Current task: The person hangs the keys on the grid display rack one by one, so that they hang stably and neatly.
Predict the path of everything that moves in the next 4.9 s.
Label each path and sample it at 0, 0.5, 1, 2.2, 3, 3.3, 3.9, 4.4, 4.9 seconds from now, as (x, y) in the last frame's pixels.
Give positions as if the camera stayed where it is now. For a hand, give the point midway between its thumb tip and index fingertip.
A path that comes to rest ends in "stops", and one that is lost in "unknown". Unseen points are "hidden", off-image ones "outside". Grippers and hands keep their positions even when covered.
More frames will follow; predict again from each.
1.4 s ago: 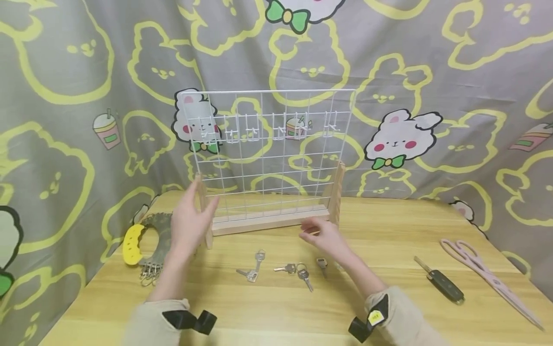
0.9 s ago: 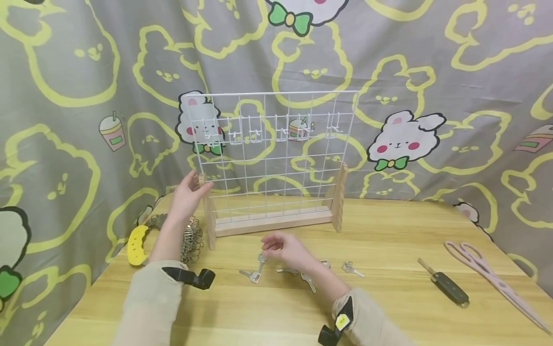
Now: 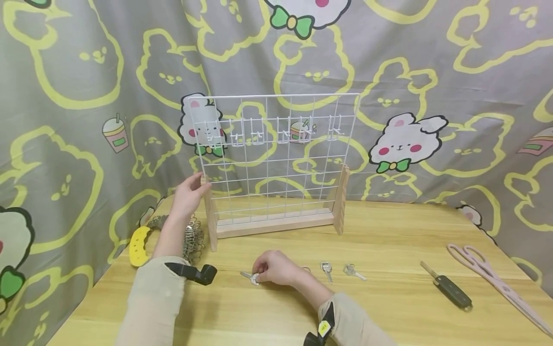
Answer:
silver square-headed key with ring: (251, 277) (251, 277) (255, 234) (209, 151) stops
right hand: (254, 281) (257, 277) (251, 231) (207, 143) (210, 141) (209, 146) (215, 151) (235, 173) (262, 212)

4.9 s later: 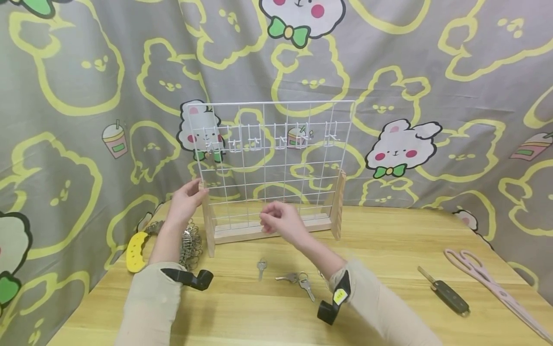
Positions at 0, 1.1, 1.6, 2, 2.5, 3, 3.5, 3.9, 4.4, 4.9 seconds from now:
silver key with small ring: (261, 269) (261, 269) (262, 270) (265, 266) (263, 238) (252, 212) (240, 183) (234, 163) (235, 158) (234, 157)
right hand: (259, 217) (262, 260) (264, 265) (264, 256) (261, 231) (248, 200) (235, 170) (230, 153) (231, 145) (232, 146)

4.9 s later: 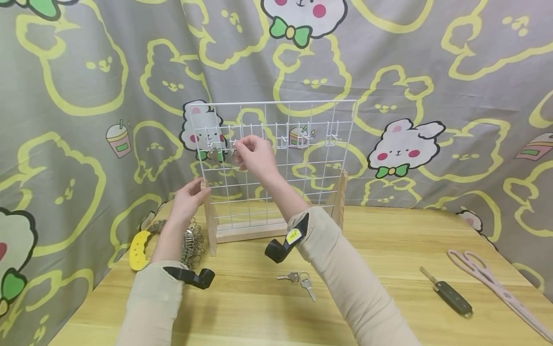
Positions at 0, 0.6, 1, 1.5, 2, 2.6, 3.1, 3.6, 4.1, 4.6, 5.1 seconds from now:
brassy silver key with ring: (289, 278) (289, 278) (289, 278) (289, 278) (289, 278) (289, 278) (289, 278) (287, 279) (301, 269) (288, 239) (283, 212)
right hand: (234, 146) (239, 163) (259, 181) (276, 207) (289, 237) (297, 270) (294, 284) (294, 285) (294, 260) (287, 232) (281, 201)

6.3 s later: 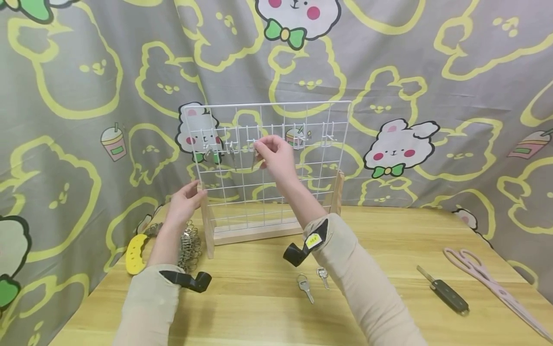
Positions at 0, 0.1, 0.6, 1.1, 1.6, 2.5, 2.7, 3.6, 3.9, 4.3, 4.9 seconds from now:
silver key with large ring: (305, 286) (305, 286) (305, 286) (305, 286) (305, 286) (305, 286) (305, 286) (307, 288) (306, 289) (309, 286) (306, 249)
right hand: (254, 143) (256, 143) (258, 144) (257, 149) (270, 166) (308, 241) (307, 257) (301, 280) (300, 283) (302, 280) (307, 243)

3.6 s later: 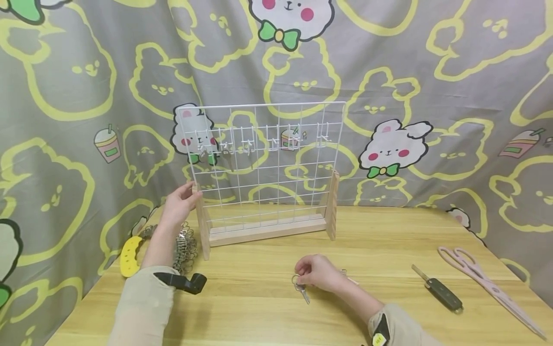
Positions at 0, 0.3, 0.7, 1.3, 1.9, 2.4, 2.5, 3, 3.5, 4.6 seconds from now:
silver key with large ring: (302, 288) (301, 289) (304, 287) (301, 250) (296, 210) (284, 181) (282, 176) (278, 158) stops
right hand: (297, 280) (296, 284) (297, 281) (302, 244) (296, 200) (283, 170) (282, 166) (279, 149) (279, 145) (292, 181)

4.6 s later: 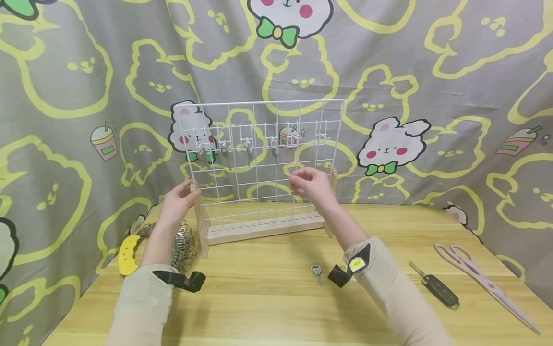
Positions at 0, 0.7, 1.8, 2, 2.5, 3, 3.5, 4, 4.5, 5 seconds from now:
shiny square-headed key with ring: (317, 273) (317, 273) (317, 273) (315, 273) (315, 272) (316, 272) (316, 272) (323, 257) (325, 236) (324, 214)
right hand: (290, 178) (318, 235) (316, 273) (316, 276) (316, 278) (320, 267) (321, 261) (324, 248) (327, 227) (325, 204)

